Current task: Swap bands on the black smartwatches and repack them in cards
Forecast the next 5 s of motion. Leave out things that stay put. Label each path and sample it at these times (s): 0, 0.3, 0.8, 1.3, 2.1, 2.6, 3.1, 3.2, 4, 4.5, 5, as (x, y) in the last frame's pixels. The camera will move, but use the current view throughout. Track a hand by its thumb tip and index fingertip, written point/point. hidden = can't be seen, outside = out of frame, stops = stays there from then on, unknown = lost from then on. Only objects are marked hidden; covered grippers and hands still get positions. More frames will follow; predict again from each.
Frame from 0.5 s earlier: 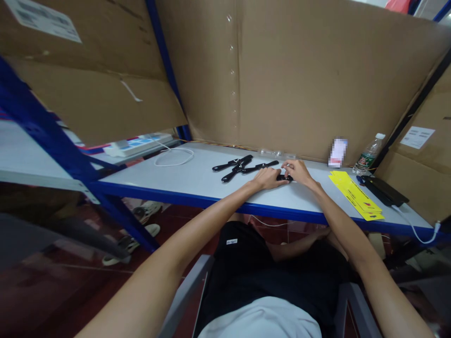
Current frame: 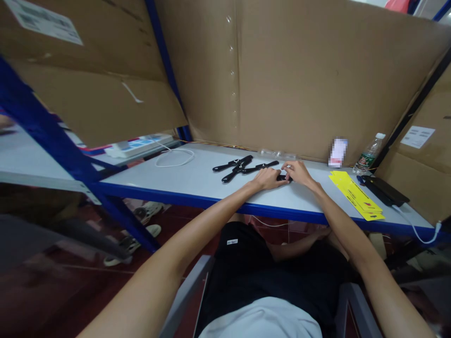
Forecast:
right hand: (284, 168)/(280, 171) (288, 164)/(285, 166) (293, 182)/(292, 180) (292, 182)/(292, 181) (293, 181)/(292, 181) (285, 178)/(287, 178) (286, 173)/(290, 176) (292, 173)/(292, 173) (292, 182)/(292, 181) stops

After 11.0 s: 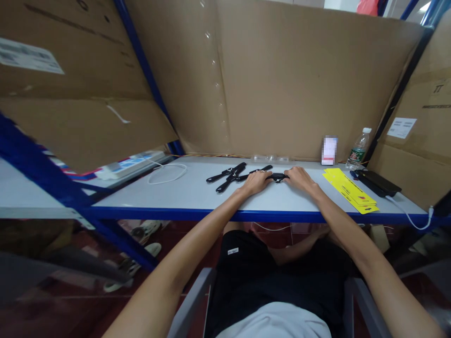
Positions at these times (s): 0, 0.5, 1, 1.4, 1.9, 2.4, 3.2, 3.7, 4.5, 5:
black smartwatch: (278, 177) (278, 176) (277, 176) (278, 176) (277, 176) (277, 176) (273, 168) (264, 159) (268, 161) (270, 161)
left hand: (272, 180)/(271, 179) (272, 180)/(271, 179) (272, 180)/(270, 179) (272, 180)/(271, 179) (273, 179)/(270, 179) (272, 179)/(270, 179) (269, 170)/(266, 172) (263, 165)/(261, 166) stops
right hand: (285, 179)/(287, 178) (285, 179)/(287, 178) (284, 179)/(286, 178) (284, 179)/(286, 178) (284, 179)/(286, 178) (283, 179)/(285, 178) (283, 162)/(282, 164) (268, 160)/(266, 170) (272, 162)/(268, 167) (273, 164)/(269, 166)

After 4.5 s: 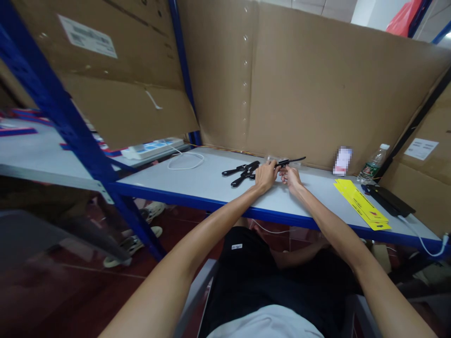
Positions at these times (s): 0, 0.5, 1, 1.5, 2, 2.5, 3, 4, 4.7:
black smartwatch: (284, 163) (286, 164) (286, 166) (285, 165) (287, 173) (287, 176) (232, 156) (229, 167) (229, 167)
black smartwatch: (267, 172) (267, 172) (267, 172) (267, 172) (267, 172) (267, 172) (267, 172) (269, 171) (255, 172)
left hand: (279, 167)/(277, 167) (280, 168)/(278, 167) (281, 169)/(279, 168) (279, 167)/(276, 168) (282, 175)/(279, 175) (282, 177)/(279, 177) (228, 158)/(225, 164) (274, 173)/(278, 167) (260, 171)/(267, 167)
right hand: (286, 165)/(282, 169) (287, 167)/(283, 169) (286, 169)/(285, 170) (286, 168)/(285, 172) (325, 173)/(323, 176) (322, 177)/(320, 179) (320, 177)/(319, 181) stops

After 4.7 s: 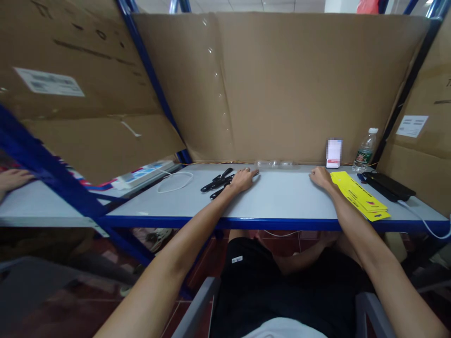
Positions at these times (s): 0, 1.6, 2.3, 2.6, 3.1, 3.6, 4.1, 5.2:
clear plastic tray: (274, 164) (283, 164) (281, 126) (270, 107) (237, 133) (264, 181) (277, 188) (278, 188)
left hand: (251, 178)/(258, 172) (279, 170)/(282, 162) (277, 137)/(274, 128) (272, 108)/(270, 116) (240, 143)/(233, 137) (273, 188)/(274, 182) (275, 180)/(280, 180) (244, 181)/(241, 183)

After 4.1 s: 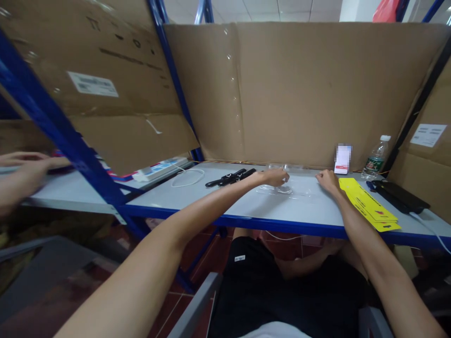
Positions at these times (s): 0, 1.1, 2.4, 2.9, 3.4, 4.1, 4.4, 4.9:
black smartwatch: hidden (249, 179) (274, 177) (282, 176) (285, 186) stops
left hand: (282, 182)/(287, 183) (251, 182)/(248, 183) (282, 168)/(281, 181) (284, 163)/(282, 171) (278, 180)/(280, 179) (278, 181)/(280, 179) (273, 176)/(273, 170) (270, 186)/(266, 183)
right hand: (317, 176)/(319, 182) (317, 177)/(318, 182) (287, 178)/(283, 170) (291, 180)/(291, 181) (296, 189)/(296, 191) (301, 186)/(301, 176) (303, 188)/(308, 186) (305, 187)/(308, 183)

